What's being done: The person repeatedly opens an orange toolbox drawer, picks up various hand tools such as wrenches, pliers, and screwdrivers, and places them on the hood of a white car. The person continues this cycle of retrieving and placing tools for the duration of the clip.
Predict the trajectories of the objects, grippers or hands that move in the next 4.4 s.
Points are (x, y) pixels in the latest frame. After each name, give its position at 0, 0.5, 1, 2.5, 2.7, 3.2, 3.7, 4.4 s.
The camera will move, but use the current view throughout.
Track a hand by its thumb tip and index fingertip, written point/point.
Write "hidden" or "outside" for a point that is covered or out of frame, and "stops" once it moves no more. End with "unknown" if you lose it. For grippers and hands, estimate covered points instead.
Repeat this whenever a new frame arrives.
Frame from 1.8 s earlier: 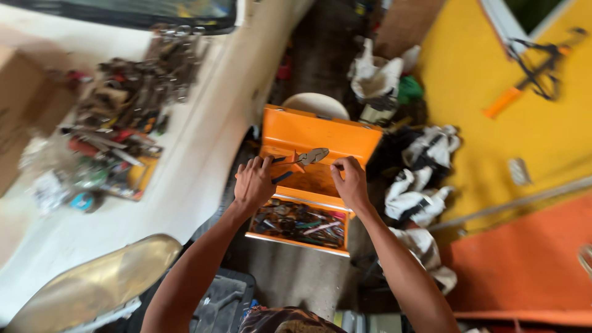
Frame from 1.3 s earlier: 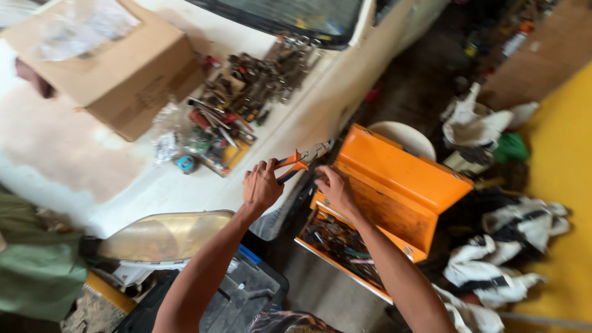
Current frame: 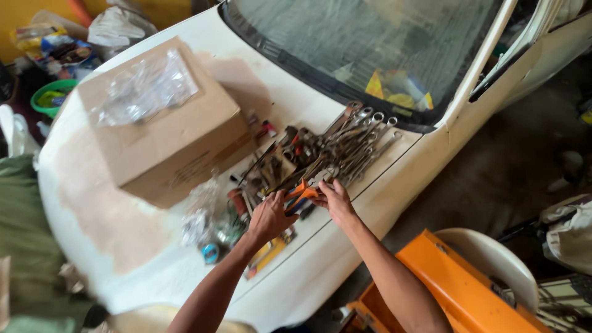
orange and blue handled pliers: (305, 191) (347, 124) (347, 129) (341, 120) stops
left hand: (296, 217)/(284, 192) (344, 145)/(332, 131) (348, 147)/(333, 137) (321, 245)/(327, 220) (331, 263)/(333, 233) outside outside outside
right hand: (321, 182)/(321, 184) (354, 125)/(362, 119) (354, 128)/(357, 127) (336, 241)/(332, 218) (333, 295)/(337, 259) outside outside outside

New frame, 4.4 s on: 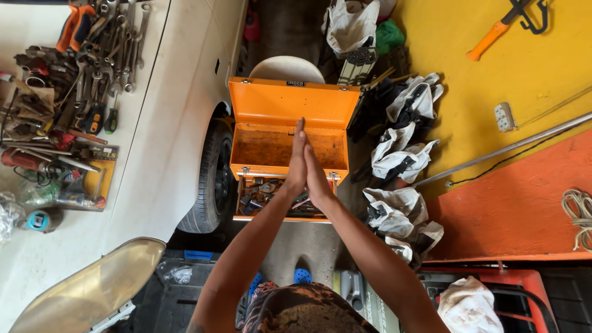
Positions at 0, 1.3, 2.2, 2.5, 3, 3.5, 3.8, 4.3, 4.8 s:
green-handled crimping pliers: hidden (291, 200) (291, 200) (291, 200) (283, 189) (297, 157) (302, 148) (295, 150) (286, 143)
left hand: (301, 135)/(301, 120) (271, 205)/(270, 200) (263, 199)/(265, 197) (265, 201)/(263, 198) (287, 184)/(292, 177) (300, 162)/(289, 161) (297, 158)/(299, 156) (307, 165)/(308, 165) (296, 154)/(301, 150)
right hand: (310, 149)/(305, 136) (310, 208)/(310, 202) (301, 186)/(298, 182) (304, 186)/(300, 180) (289, 194)/(287, 188) (293, 184)/(287, 177) (295, 171)/(291, 167) (285, 180)/(285, 176) (280, 184)/(293, 148)

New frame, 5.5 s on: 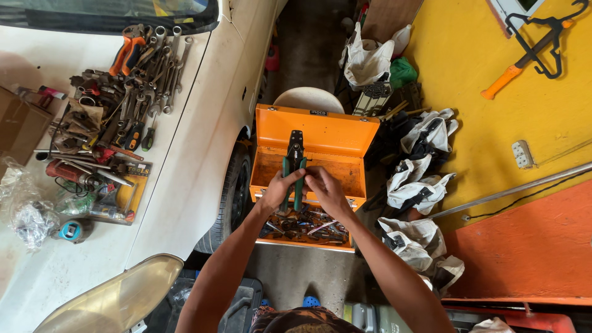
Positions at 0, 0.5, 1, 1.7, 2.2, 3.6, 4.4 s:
green-handled crimping pliers: (295, 166) (281, 168) (225, 173) (145, 178) (139, 151) (138, 120) (110, 117)
left hand: (303, 171)/(307, 181) (296, 172)/(287, 185) (235, 177)/(243, 177) (152, 185)/(158, 190) (131, 168)/(124, 164) (126, 145)/(122, 135) (189, 167)/(171, 151)
right hand: (306, 180)/(304, 174) (278, 215)/(297, 169) (230, 220)/(248, 168) (175, 179)/(172, 174) (165, 166)/(165, 164) (167, 142)/(168, 129) (222, 171)/(228, 147)

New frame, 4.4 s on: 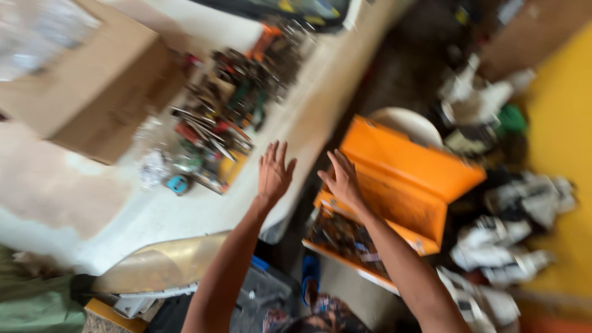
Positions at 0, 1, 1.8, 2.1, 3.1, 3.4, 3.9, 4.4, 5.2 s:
bunch of slim metal and pink tools: hidden (382, 236) (382, 236) (382, 236) (383, 232) (371, 231) (358, 227) (347, 227) (348, 228)
left hand: (294, 160)/(283, 142) (355, 229)/(356, 226) (330, 230)/(334, 224) (332, 223)/(337, 218) (358, 229)/(354, 235) (361, 231)/(357, 238) (358, 227)/(357, 231) (350, 224)/(351, 230) (352, 226)/(356, 226)
right hand: (320, 173)/(331, 152) (402, 267)/(403, 260) (361, 244)/(362, 244) (357, 236)/(359, 234) (373, 235)/(380, 228) (380, 239)/(382, 237) (361, 234)/(361, 233) (382, 228)/(382, 221) (361, 238)/(364, 231)

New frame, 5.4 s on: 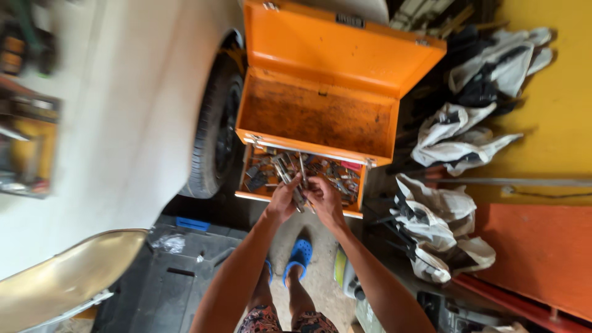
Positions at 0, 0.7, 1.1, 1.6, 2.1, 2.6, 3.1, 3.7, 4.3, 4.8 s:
bunch of slim metal and pink tools: (290, 180) (275, 155) (205, 161) (62, 216) (3, 191) outside outside outside outside outside
left hand: (299, 174)/(306, 174) (292, 147)/(304, 153) (235, 152)/(245, 145) (102, 219)/(60, 185) (42, 180)/(38, 180) (3, 119)/outside outside outside outside outside
right hand: (305, 192)/(309, 180) (298, 179)/(299, 154) (249, 163)/(245, 148) (131, 171)/(119, 160) (48, 194)/(3, 163) outside outside outside outside outside

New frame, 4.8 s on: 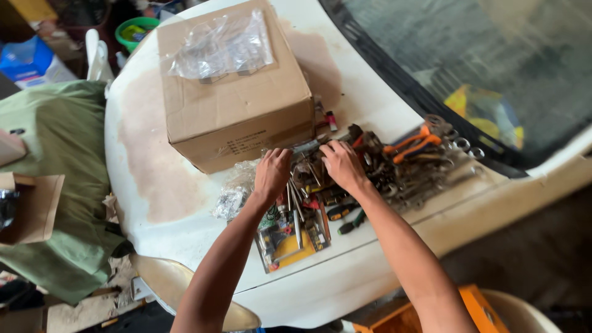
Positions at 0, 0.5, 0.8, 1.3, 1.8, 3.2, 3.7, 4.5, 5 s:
left hand: (289, 157)/(289, 155) (304, 221)/(307, 202) (332, 275)/(340, 258) outside outside outside outside outside outside
right hand: (325, 160)/(323, 148) (335, 232)/(342, 210) (358, 306)/(371, 285) outside outside outside outside outside outside

